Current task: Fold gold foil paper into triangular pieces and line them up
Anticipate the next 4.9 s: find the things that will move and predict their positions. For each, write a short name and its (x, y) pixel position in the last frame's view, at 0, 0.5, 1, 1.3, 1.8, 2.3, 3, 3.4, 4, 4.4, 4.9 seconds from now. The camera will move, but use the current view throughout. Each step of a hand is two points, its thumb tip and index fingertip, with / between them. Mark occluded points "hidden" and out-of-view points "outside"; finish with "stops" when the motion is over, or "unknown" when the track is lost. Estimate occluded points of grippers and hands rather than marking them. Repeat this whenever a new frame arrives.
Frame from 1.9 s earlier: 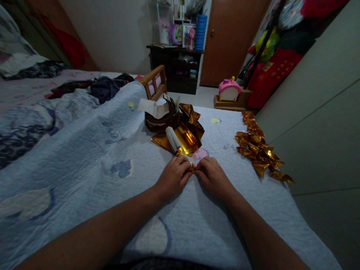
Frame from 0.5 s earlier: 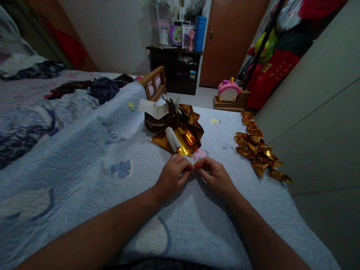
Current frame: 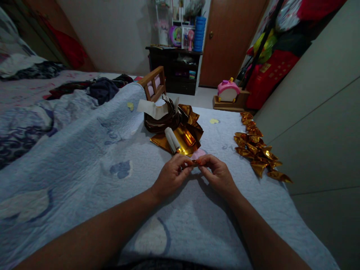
left hand: (192, 168)/(194, 165) (194, 170)/(192, 165) (194, 167)/(195, 166) (194, 167)/(193, 167) (193, 168)/(192, 169) (194, 170)/(192, 170) (194, 171)/(192, 166) (195, 170)/(196, 171) (194, 169)/(193, 176) (194, 170)/(192, 181) (193, 167)/(196, 173)
right hand: (199, 167)/(200, 166) (200, 166)/(201, 166) (200, 167)/(201, 168) (197, 169)/(197, 163) (196, 171)/(196, 162) (197, 172)/(194, 172) (195, 171)/(195, 173) (197, 170)/(194, 174) (195, 172)/(195, 175) (195, 171)/(196, 175) (200, 168)/(202, 173)

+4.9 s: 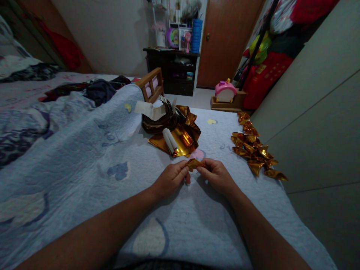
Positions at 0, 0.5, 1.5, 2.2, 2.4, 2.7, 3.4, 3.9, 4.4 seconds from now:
folded gold foil piece: (193, 164) (192, 160) (196, 176) (193, 164) (192, 163) (192, 165) stops
left hand: (191, 167)/(194, 173) (189, 165)/(191, 169) (193, 175)/(189, 185) (190, 166)/(191, 159) (190, 165)/(191, 159) (189, 166)/(194, 165) (191, 167)/(197, 166) stops
right hand: (197, 168)/(199, 173) (203, 161)/(206, 167) (196, 167)/(196, 174) (195, 171)/(194, 162) (195, 170)/(194, 161) (196, 166)/(194, 166) stops

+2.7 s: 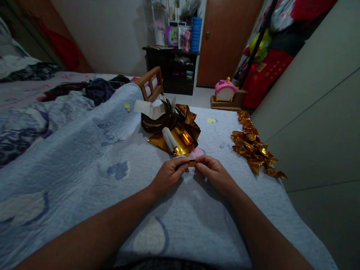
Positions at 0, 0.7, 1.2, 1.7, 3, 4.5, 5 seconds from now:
right hand: (195, 165)/(194, 165) (197, 164)/(196, 166) (196, 166)/(196, 166) (196, 166)/(196, 166) (197, 167)/(196, 165) (196, 163)/(198, 162) (196, 164)/(200, 160)

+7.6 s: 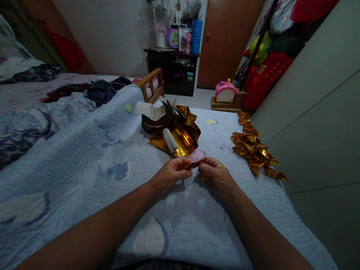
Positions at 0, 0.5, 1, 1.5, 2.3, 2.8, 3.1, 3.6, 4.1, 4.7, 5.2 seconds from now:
folded gold foil piece: (196, 164) (195, 164) (194, 167) (195, 168) (195, 168) (195, 168) (194, 172) (195, 170) (195, 171) (195, 171) (195, 164)
left hand: (195, 175)/(194, 167) (187, 170)/(190, 168) (187, 173)/(188, 172) (189, 171)/(189, 171) (188, 172)/(186, 170) (189, 171)/(186, 169) (190, 174)/(188, 170) (189, 172)/(186, 169) (190, 173)/(186, 170) (191, 172)/(186, 170) (188, 172)/(194, 175)
right hand: (199, 165)/(197, 164) (198, 167)/(197, 165) (204, 166)/(199, 169) (202, 164)/(202, 169) (202, 166)/(200, 169) (202, 167)/(203, 169) (201, 170)/(201, 170) (202, 169)/(202, 169) (202, 169)/(203, 170) (202, 169)/(203, 168) (203, 162)/(202, 159)

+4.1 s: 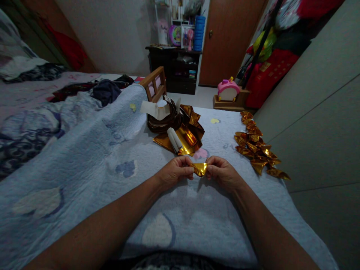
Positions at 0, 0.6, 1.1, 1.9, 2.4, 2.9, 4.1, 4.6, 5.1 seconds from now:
folded gold foil piece: (200, 170) (200, 169) (200, 162) (247, 147) (257, 145) hidden hidden hidden hidden
left hand: (196, 171)/(191, 168) (196, 171)/(190, 168) (193, 170)/(198, 173) (189, 167)/(197, 161) (189, 167)/(197, 165) (183, 158)/(188, 157) (179, 151)/(179, 149) (180, 155)/(178, 146) (181, 152)/(179, 143)
right hand: (207, 167)/(207, 168) (206, 167)/(207, 166) (208, 160)/(206, 158) (244, 146)/(248, 146) (254, 145)/(262, 144) (218, 152)/(215, 153) (200, 164)/(193, 157) stops

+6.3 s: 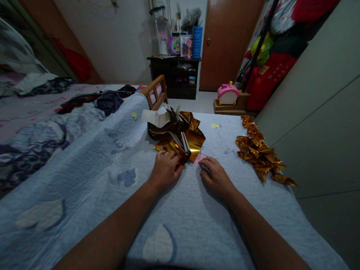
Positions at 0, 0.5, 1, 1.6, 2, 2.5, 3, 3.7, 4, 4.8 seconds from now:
gold foil sheet with white back: hidden (182, 150) (182, 150) (185, 152) (198, 160) (199, 167) (197, 169) (200, 179) (199, 187) (201, 181)
left hand: (181, 165)/(183, 158) (186, 172)/(189, 170) (191, 173)/(194, 172) (191, 174)/(192, 174) (196, 181)/(196, 178) (194, 175)/(190, 157) (198, 181)/(199, 165) (196, 178)/(199, 173) (194, 174)/(197, 176) (188, 171)/(195, 168)
right hand: (203, 171)/(197, 166) (199, 172)/(197, 163) (198, 170)/(195, 167) (197, 171)/(192, 159) (209, 161)/(211, 164) (210, 161)/(209, 160) (206, 176)/(206, 176) (205, 178)/(205, 179) (203, 182)/(207, 186) (208, 177)/(210, 181)

